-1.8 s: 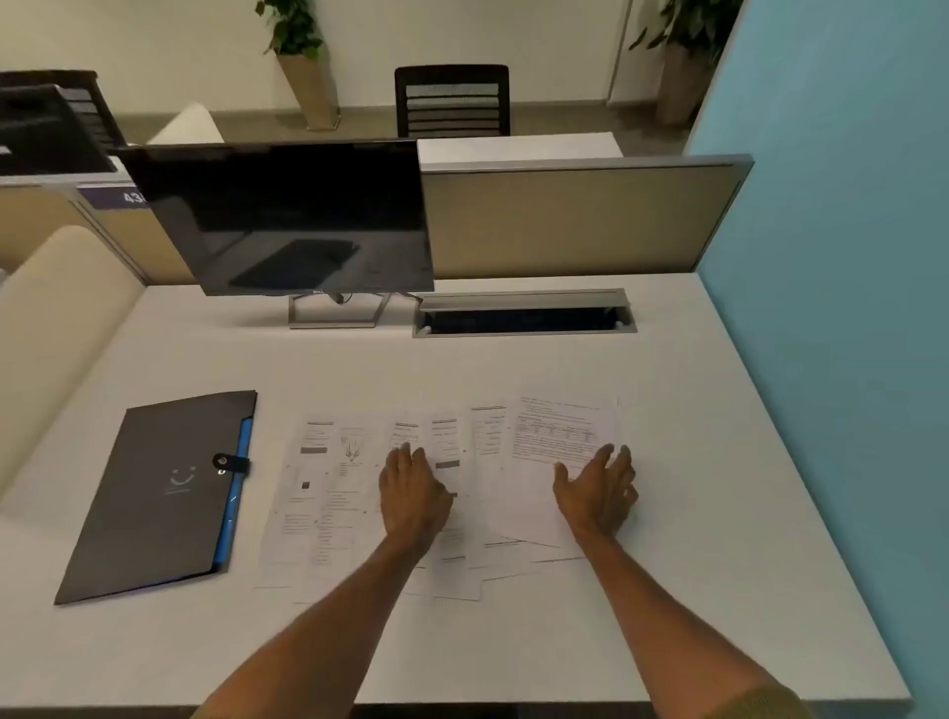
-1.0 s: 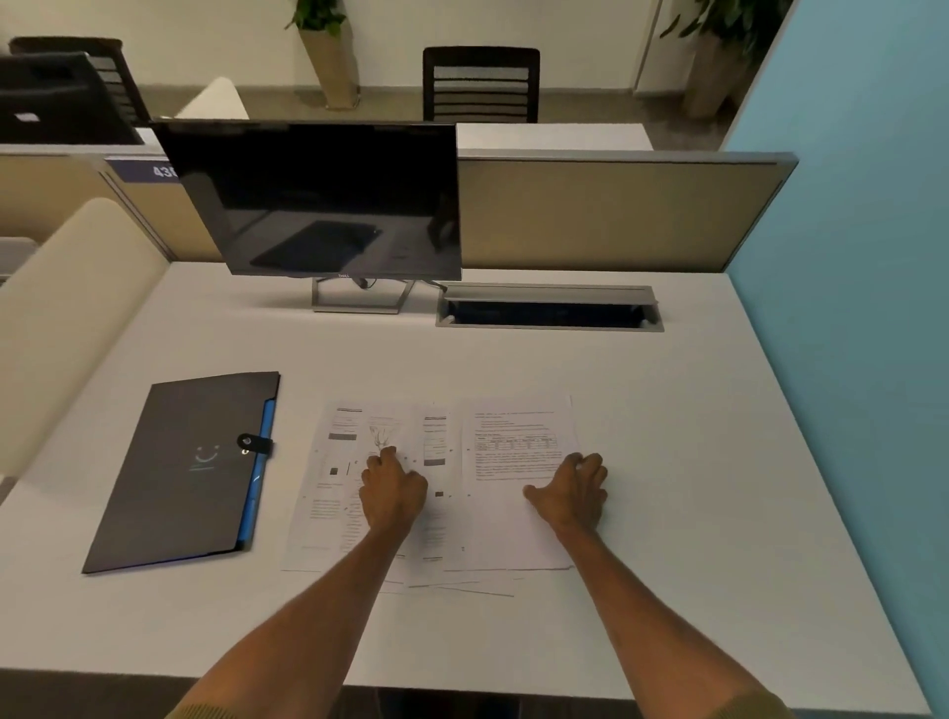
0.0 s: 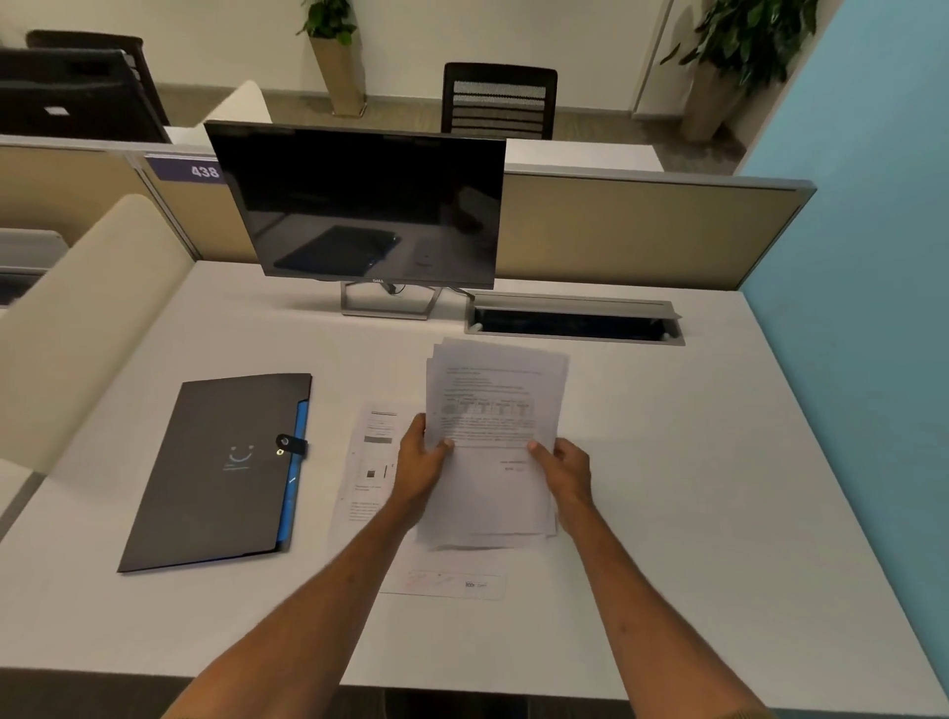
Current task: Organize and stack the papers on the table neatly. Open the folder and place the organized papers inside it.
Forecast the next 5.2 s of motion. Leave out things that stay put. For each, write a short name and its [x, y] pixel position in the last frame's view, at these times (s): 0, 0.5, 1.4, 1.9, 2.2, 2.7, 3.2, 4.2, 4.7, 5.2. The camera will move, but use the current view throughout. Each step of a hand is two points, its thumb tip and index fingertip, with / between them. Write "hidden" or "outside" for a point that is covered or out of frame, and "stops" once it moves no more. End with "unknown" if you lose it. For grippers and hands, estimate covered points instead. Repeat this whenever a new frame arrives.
stack of printed white papers: [491, 445] [478, 416] [447, 502] [411, 493] [409, 493] [417, 430] [417, 405] [406, 471] [396, 485] [403, 492]
dark gray and blue smiley folder: [225, 467] [225, 467] [225, 467] [225, 467] [225, 467] [225, 467] [225, 467] [225, 467] [227, 461] [253, 447]
left hand: [456, 438]/[443, 420] [435, 417]/[434, 384] [379, 486]/[356, 462] [361, 479]/[343, 462] [367, 478]/[358, 464] [367, 431]/[359, 418] [371, 417]/[361, 399] [339, 465]/[333, 452] [276, 491]/[240, 474] [267, 508]/[247, 467]
right hand: [532, 444]/[542, 439] [513, 434]/[531, 408] [509, 494]/[516, 490] [462, 490]/[473, 476] [450, 498]/[467, 476] [469, 425]/[473, 427] [454, 429]/[474, 403] [461, 455]/[461, 454] [448, 467]/[449, 473] [455, 476]/[453, 475]

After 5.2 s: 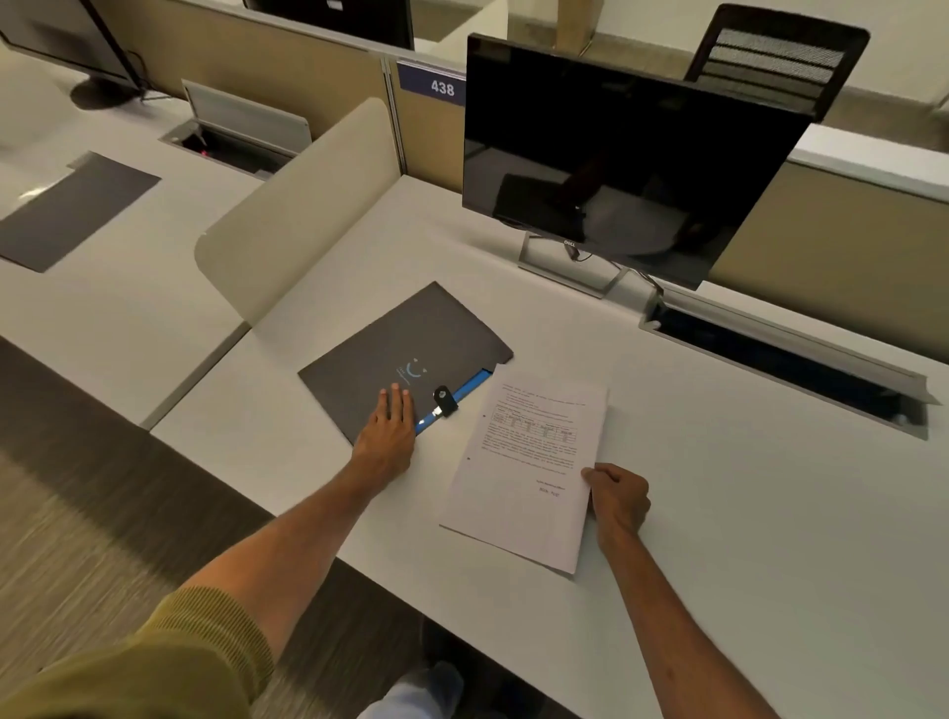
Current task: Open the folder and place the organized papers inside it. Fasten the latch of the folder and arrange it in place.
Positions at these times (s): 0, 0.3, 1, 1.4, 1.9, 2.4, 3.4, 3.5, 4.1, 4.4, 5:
stack of printed white papers: [528, 468] [533, 474] [550, 487] [544, 484] [538, 479] [529, 464] [486, 405] [478, 402] [483, 380] [493, 363] hidden
dark gray and blue smiley folder: [405, 366] [414, 369] [412, 368] [422, 352] [430, 348] [429, 356] [420, 363] [419, 363] [427, 373] [425, 372] [434, 374]
left hand: [405, 429]/[399, 385] [407, 426]/[409, 381] [405, 417]/[402, 382] [370, 367]/[387, 342] [377, 334]/[385, 331] [381, 342]/[389, 335] [407, 377]/[408, 375] [409, 380]/[410, 378] [431, 399]/[427, 407] [436, 402]/[436, 399] [463, 416]/[460, 394]
right hand: [586, 476]/[584, 475] [591, 487]/[591, 485] [607, 512]/[606, 521] [599, 512]/[599, 509] [593, 503]/[597, 494] [593, 492]/[597, 482] [531, 427]/[535, 420] [525, 423]/[526, 418] [471, 396]/[478, 395] [466, 392]/[464, 389] [500, 413]/[508, 398]

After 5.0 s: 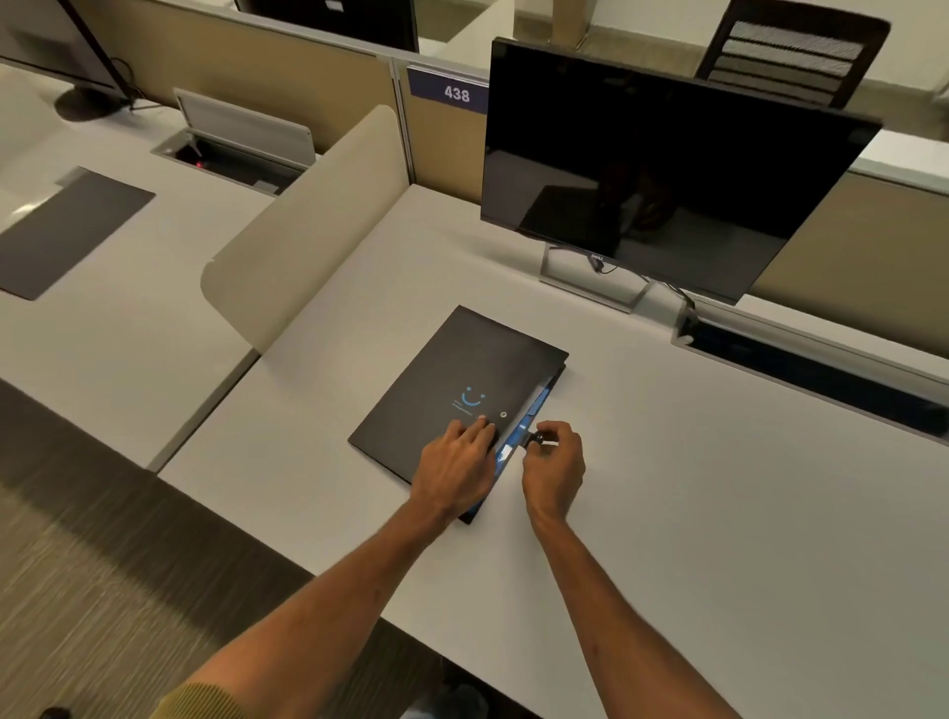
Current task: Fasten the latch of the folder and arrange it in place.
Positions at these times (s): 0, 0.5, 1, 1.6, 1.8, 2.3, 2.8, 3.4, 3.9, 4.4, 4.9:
dark gray and blue smiley folder: [461, 403] [480, 415] [477, 413] [476, 412] [475, 411] [476, 414] [475, 409] [439, 333] [449, 286] [458, 268] [459, 266]
left hand: [497, 451]/[491, 425] [535, 473]/[530, 449] [507, 444]/[509, 404] [513, 450]/[518, 411] [513, 451]/[518, 411] [515, 451]/[519, 409] [467, 427]/[462, 386] [414, 343]/[415, 310] [424, 293]/[427, 264] [434, 277]/[437, 248] [437, 275]/[439, 246]
right hand: [534, 445]/[542, 429] [561, 428]/[569, 407] [535, 436]/[539, 417] [523, 445]/[533, 415] [529, 447]/[533, 414] [536, 454]/[534, 412] [499, 445]/[518, 411] [447, 360]/[478, 333] [453, 311]/[484, 288] [462, 292]/[492, 271] [463, 290]/[493, 269]

